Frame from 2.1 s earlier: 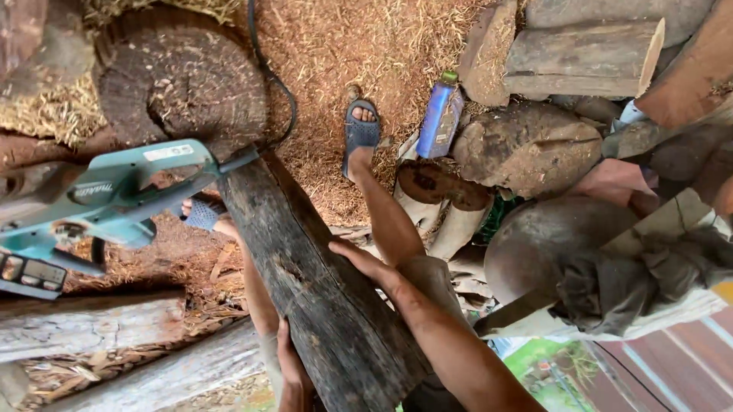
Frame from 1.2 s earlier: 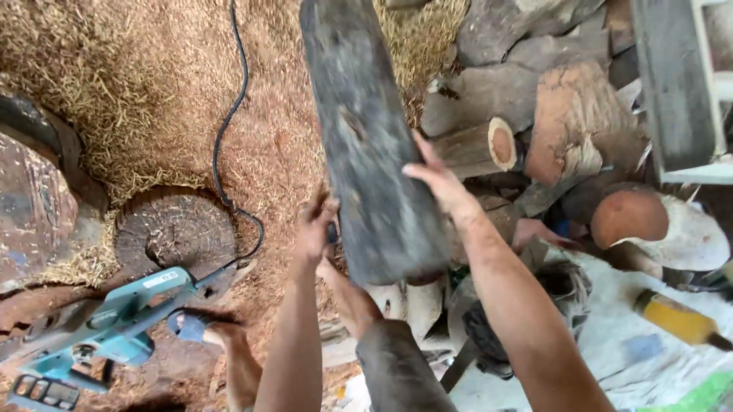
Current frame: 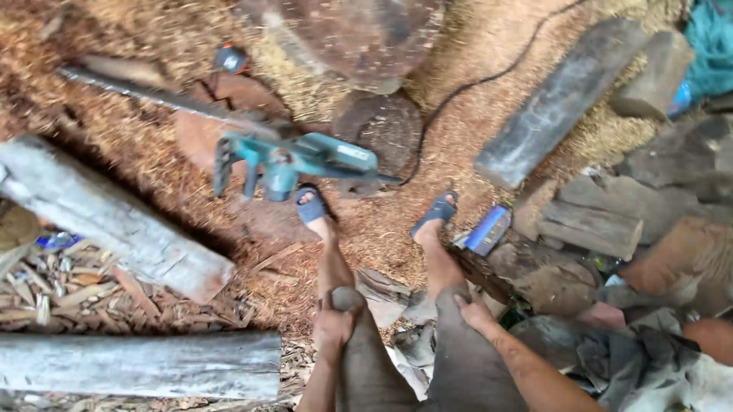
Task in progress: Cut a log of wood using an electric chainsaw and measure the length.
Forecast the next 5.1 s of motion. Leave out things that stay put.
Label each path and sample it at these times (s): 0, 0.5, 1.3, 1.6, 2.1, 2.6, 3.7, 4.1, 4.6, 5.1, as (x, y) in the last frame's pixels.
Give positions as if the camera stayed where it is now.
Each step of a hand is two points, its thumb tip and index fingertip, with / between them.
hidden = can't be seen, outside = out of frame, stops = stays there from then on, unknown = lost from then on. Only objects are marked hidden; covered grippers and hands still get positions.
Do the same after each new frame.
orange and black tape measure: (231, 58) (231, 58) (210, 85) (297, 144) (518, 270) (586, 224) (452, 183) (460, 180) (491, 86) (591, 96)
left hand: (358, 308)/(327, 287) (299, 213)/(281, 194) (217, 90)/(210, 88) (297, 146)/(289, 131) (500, 263)/(489, 261) (640, 82)/(625, 79) (521, 12)/(510, 12) (606, 26)/(600, 17) (593, 55)/(582, 58) (593, 141)/(579, 122)
right hand: (458, 295)/(466, 289) (421, 307)/(427, 288) (412, 306)/(427, 299) (414, 290)/(430, 288) (505, 277)/(517, 245) (572, 214)/(574, 210) (488, 192)/(482, 191) (487, 194)/(480, 191) (515, 120)/(492, 141) (578, 131)/(548, 122)

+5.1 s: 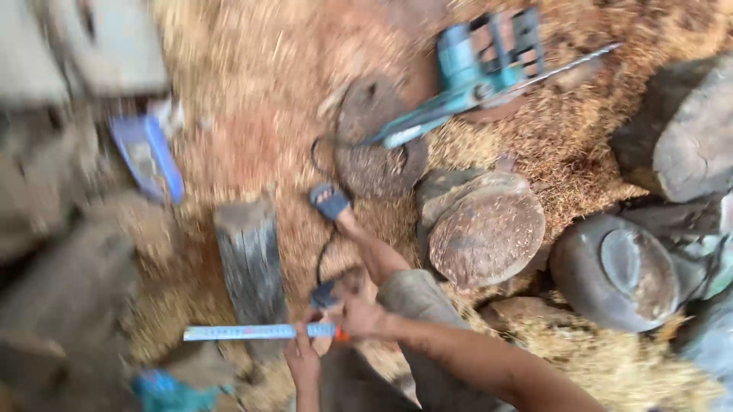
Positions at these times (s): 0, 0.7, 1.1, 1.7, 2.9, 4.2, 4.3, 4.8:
orange and black tape measure: (340, 332) (286, 213) (230, 106) (213, 23) outside outside outside outside
left hand: (300, 326)/(311, 316) (285, 163)/(291, 189) (231, 56)/(247, 92) outside outside outside outside outside
right hand: (330, 319)/(336, 295) (436, 212)/(438, 213) (375, 84)/(380, 86) (454, 50)/(450, 55) outside outside outside outside

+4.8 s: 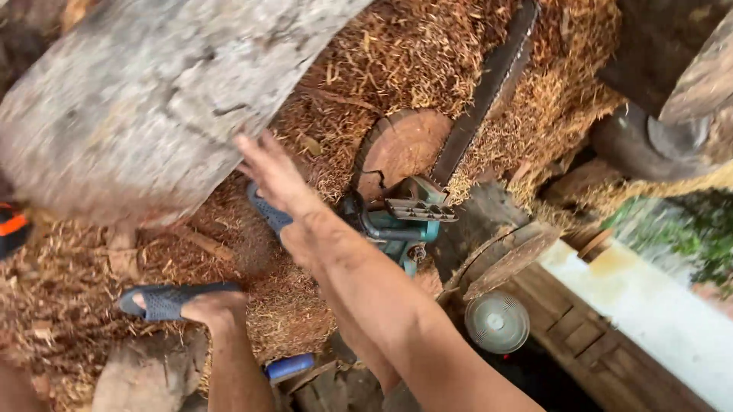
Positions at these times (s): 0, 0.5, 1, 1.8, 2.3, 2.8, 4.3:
orange and black tape measure: (10, 228) (6, 200) (45, 305) outside (158, 402) (198, 411) outside
pale cracked log: (172, 97) (160, 116) (298, 147) (137, 203) (113, 247) (111, 218) (111, 218)
left hand: (169, 238)/(179, 246) (64, 138)/(83, 158) (198, 290)/(146, 284) (74, 369)/(27, 386) (125, 362)/(121, 372) (196, 358)/(204, 356) (30, 385)/(48, 377)
right hand: (242, 140)/(258, 131) (255, 124)/(255, 110) (353, 180)/(326, 156) (118, 387)/(148, 356) (91, 54)/outside outside/(150, 351) outside

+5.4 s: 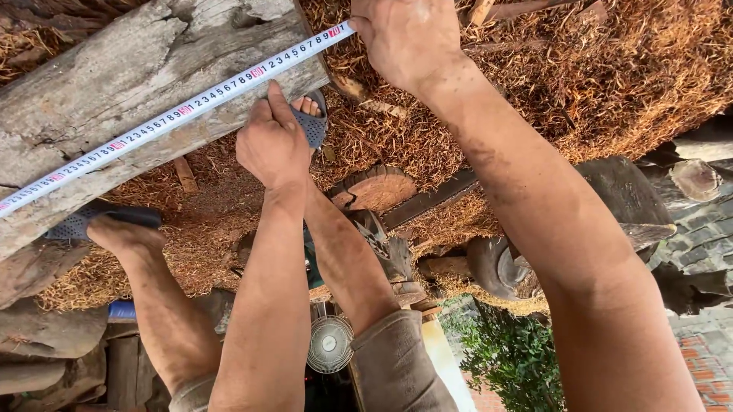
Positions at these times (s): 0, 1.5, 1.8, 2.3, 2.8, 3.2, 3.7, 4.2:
orange and black tape measure: (357, 25) (286, 228) (243, 274) (311, 276) (338, 244) stops
teal electric chainsaw: (369, 238) (369, 238) (369, 238) (369, 238) (348, 245) (320, 270) (309, 262) (306, 199)
left hand: (273, 84)/(283, 117) (44, 285)/(60, 266) outside (311, 299)/(310, 271) (361, 249)/(337, 227) (349, 309)/(331, 284) (334, 303)/(300, 293) (326, 234)/(257, 201)
right hand: (352, 20)/(363, 15) (264, 263)/(278, 230) (253, 290)/(266, 278) (329, 289)/(330, 287) (298, 281)/(312, 267) (276, 315)/(293, 300) (351, 313)/(362, 284) (365, 263)/(375, 236)

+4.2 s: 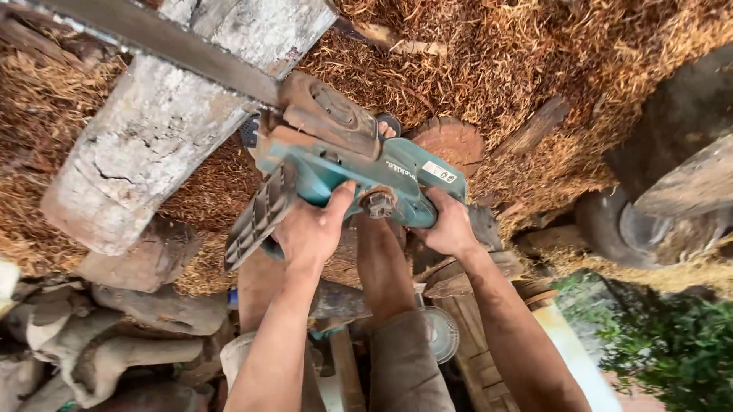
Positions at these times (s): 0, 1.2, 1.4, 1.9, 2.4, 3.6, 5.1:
teal electric chainsaw: (332, 160) (336, 128) (335, 127) (335, 128) (334, 125) (339, 127) (349, 146)
left hand: (348, 185)/(285, 166) (365, 148)/(329, 139) (367, 147)/(325, 131) (367, 144)/(325, 131) (367, 145)/(325, 136) (369, 145)/(325, 141) (369, 151)/(329, 163)
right hand: (413, 222)/(419, 192) (400, 201)/(408, 172) (400, 199)/(408, 171) (399, 198)/(406, 171) (400, 199)/(402, 175) (401, 199)/(404, 174) (405, 212)/(413, 189)

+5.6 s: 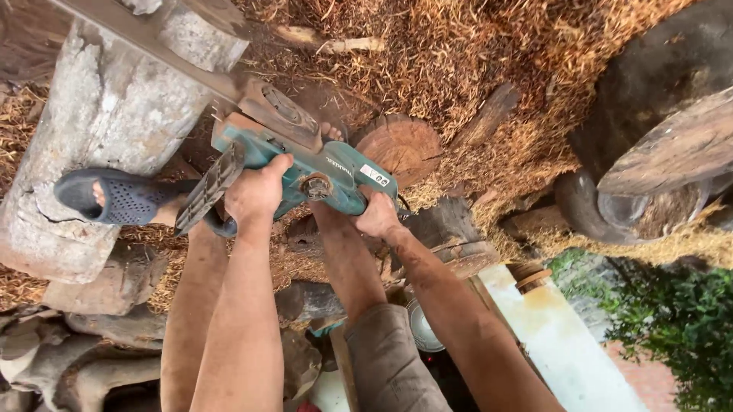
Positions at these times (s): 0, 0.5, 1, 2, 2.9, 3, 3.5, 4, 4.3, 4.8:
teal electric chainsaw: (281, 154) (277, 143) (278, 144) (270, 154) (245, 134) (245, 133) (243, 129) (243, 130) (249, 128) (252, 129)
left hand: (291, 158)/(263, 181) (289, 151)/(264, 164) (292, 146)/(261, 153) (272, 143)/(259, 160) (256, 137)/(229, 147) (256, 137)/(227, 146) (258, 136)/(230, 152) (258, 137)/(231, 156) (262, 135)/(235, 149) (263, 135)/(235, 148)
right hand: (347, 213)/(354, 191) (347, 203)/(350, 176) (351, 200)/(351, 175) (343, 227)/(348, 196) (337, 198)/(327, 172) (334, 198)/(324, 166) (324, 194)/(320, 167) (305, 192)/(319, 171) (310, 194)/(321, 165) (315, 202)/(324, 175)

